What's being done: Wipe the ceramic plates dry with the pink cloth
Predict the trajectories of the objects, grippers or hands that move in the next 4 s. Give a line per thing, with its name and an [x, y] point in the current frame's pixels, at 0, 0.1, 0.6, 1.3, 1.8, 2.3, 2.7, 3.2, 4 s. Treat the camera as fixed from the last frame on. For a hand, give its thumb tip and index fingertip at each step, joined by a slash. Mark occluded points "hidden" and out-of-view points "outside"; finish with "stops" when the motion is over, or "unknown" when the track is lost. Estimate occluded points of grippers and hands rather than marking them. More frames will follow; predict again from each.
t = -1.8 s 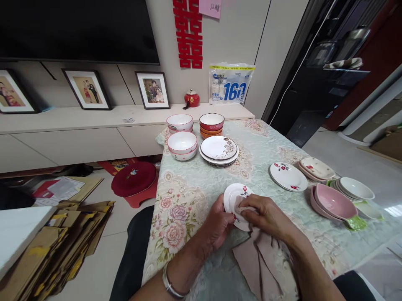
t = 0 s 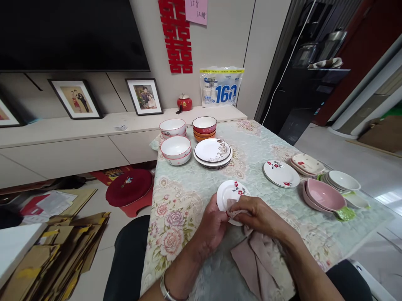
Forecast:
small white plate with red flowers: [231, 199] [231, 199] [230, 195] [235, 201] [235, 194] [237, 201] [232, 200] [239, 209] [242, 206]
pink cloth: [258, 258] [257, 257] [255, 258] [255, 248] [255, 241] [257, 245] [255, 250] stops
left hand: [232, 220]/[232, 190] [232, 217]/[231, 188] [231, 220]/[230, 189] [234, 218]/[228, 186] [224, 200]/[228, 189] [229, 205]/[221, 184] [230, 202]/[226, 186] [245, 213]/[242, 197] [247, 216]/[246, 198]
right hand: [236, 215]/[230, 217] [242, 210]/[237, 213] [233, 213]/[226, 214] [248, 192]/[248, 189] [253, 185]/[250, 186] [251, 191]/[249, 183] [246, 191]/[242, 187] [249, 191]/[248, 184] [253, 186]/[251, 178]

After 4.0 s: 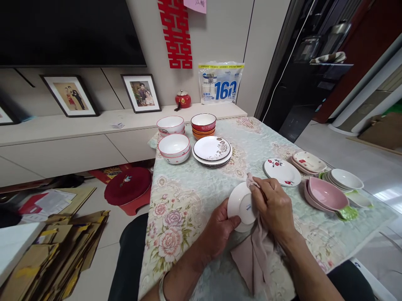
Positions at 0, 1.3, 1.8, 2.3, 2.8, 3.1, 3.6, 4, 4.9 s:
small white plate with red flowers: [242, 207] [232, 203] [237, 206] [228, 195] [229, 196] [235, 201] [226, 194] [222, 194] [231, 212]
pink cloth: [255, 253] [253, 262] [253, 256] [253, 258] [256, 251] [255, 248] [253, 255] [252, 258] [253, 263]
left hand: [247, 217]/[246, 198] [242, 214]/[240, 196] [245, 215]/[242, 195] [227, 205]/[229, 188] [222, 194]/[223, 186] [232, 200]/[234, 192] [223, 195]/[221, 184] [213, 191]/[216, 184] [221, 194]/[238, 195]
right hand: [254, 186]/[251, 177] [237, 200]/[230, 194] [245, 192]/[241, 185] [237, 216]/[232, 219] [249, 197]/[247, 199] [249, 191]/[245, 186] [242, 195]/[241, 194] [237, 211]/[233, 211] [233, 205]/[226, 203]

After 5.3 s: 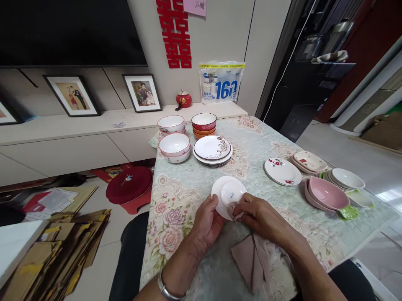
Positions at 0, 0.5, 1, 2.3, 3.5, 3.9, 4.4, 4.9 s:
small white plate with red flowers: [228, 196] [231, 201] [235, 202] [239, 196] [232, 191] [225, 185] [248, 177] [274, 173]
pink cloth: [252, 258] [254, 253] [255, 251] [255, 248] [256, 246] [254, 251] [256, 242] [256, 242]
left hand: [219, 192]/[225, 191] [225, 194]/[229, 190] [231, 199]/[234, 191] [233, 213]/[239, 192] [228, 200]/[224, 185] [224, 195]/[221, 179] [237, 205]/[236, 188] [236, 207]/[235, 191]
right hand: [240, 216]/[235, 219] [244, 197]/[242, 199] [247, 191]/[246, 191] [248, 190]/[243, 189] [256, 183]/[243, 185] [235, 208]/[230, 197] [257, 182]/[253, 187] [279, 182]/[279, 182]

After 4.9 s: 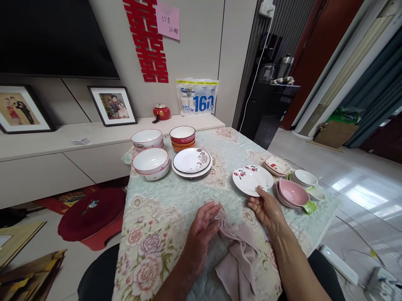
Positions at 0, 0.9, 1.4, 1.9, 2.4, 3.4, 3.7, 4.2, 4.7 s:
small white plate with red flowers: [250, 181] [256, 177] stops
brown-rimmed floral plate: [192, 161] [192, 161] [192, 161] [192, 161] [190, 161] [204, 162] [212, 158] [213, 159] [210, 160]
plain white plate: [192, 175] [192, 175] [192, 175] [192, 175] [192, 175] [192, 175] [192, 175] [192, 175] [185, 162]
left hand: [217, 220]/[215, 204] [220, 222]/[218, 206] [219, 221]/[219, 207] [219, 221]/[219, 208] [214, 215]/[213, 206] [200, 204]/[199, 198] [185, 190]/[179, 181] [178, 177]/[177, 174] [180, 167]/[177, 174]
right hand: [255, 188]/[255, 188] [256, 189]/[258, 188] [260, 189]/[258, 188] [249, 190]/[250, 190] [207, 162]/[212, 166] [217, 166]/[220, 167] [224, 165]/[227, 167] [224, 165]/[228, 167] [221, 166]/[224, 168]

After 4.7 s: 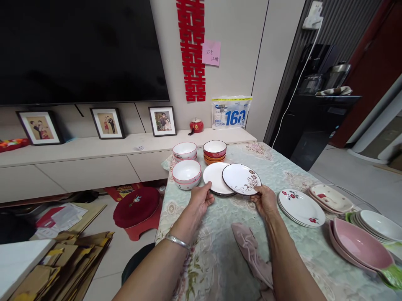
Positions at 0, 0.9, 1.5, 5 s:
pink cloth: [254, 258] [254, 258] [254, 258] [223, 246]
brown-rimmed floral plate: [242, 179] [241, 178] [240, 177] [222, 178]
plain white plate: [216, 177] [221, 182] [228, 223] [245, 261]
left hand: [212, 182]/[208, 188] [216, 189]/[214, 184] [211, 235]/[208, 231] [228, 271]/[229, 240]

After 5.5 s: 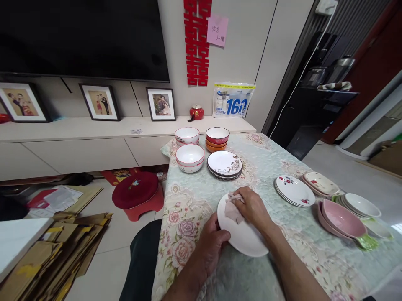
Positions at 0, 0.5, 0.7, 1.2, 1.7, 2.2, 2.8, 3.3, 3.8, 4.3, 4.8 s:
pink cloth: [233, 209] [225, 210] [231, 229] [248, 216] [227, 226] [239, 201] [254, 212] [225, 218] [256, 230] [227, 218] [260, 244]
plain white plate: [244, 229] [246, 227] [248, 223] [245, 227] [248, 225] [246, 226] [247, 226] [252, 221] [246, 224] [253, 222] [247, 224]
left hand: [232, 239]/[233, 214] [233, 239]/[234, 216] [233, 241]/[234, 218] [232, 238]/[231, 206] [233, 239]/[233, 214] [233, 240]/[231, 205] [234, 242]/[233, 206] [235, 241]/[235, 209] [236, 232]/[233, 207] [236, 233]/[235, 208] [234, 226]/[231, 207]
right hand: [238, 199]/[235, 197] [230, 206]/[226, 200] [231, 222]/[223, 221] [250, 207]/[243, 202] [230, 222]/[220, 217] [242, 196]/[238, 190] [260, 207]/[256, 206] [231, 218]/[221, 209] [258, 224]/[251, 216] [234, 223]/[223, 215] [263, 240]/[255, 233]

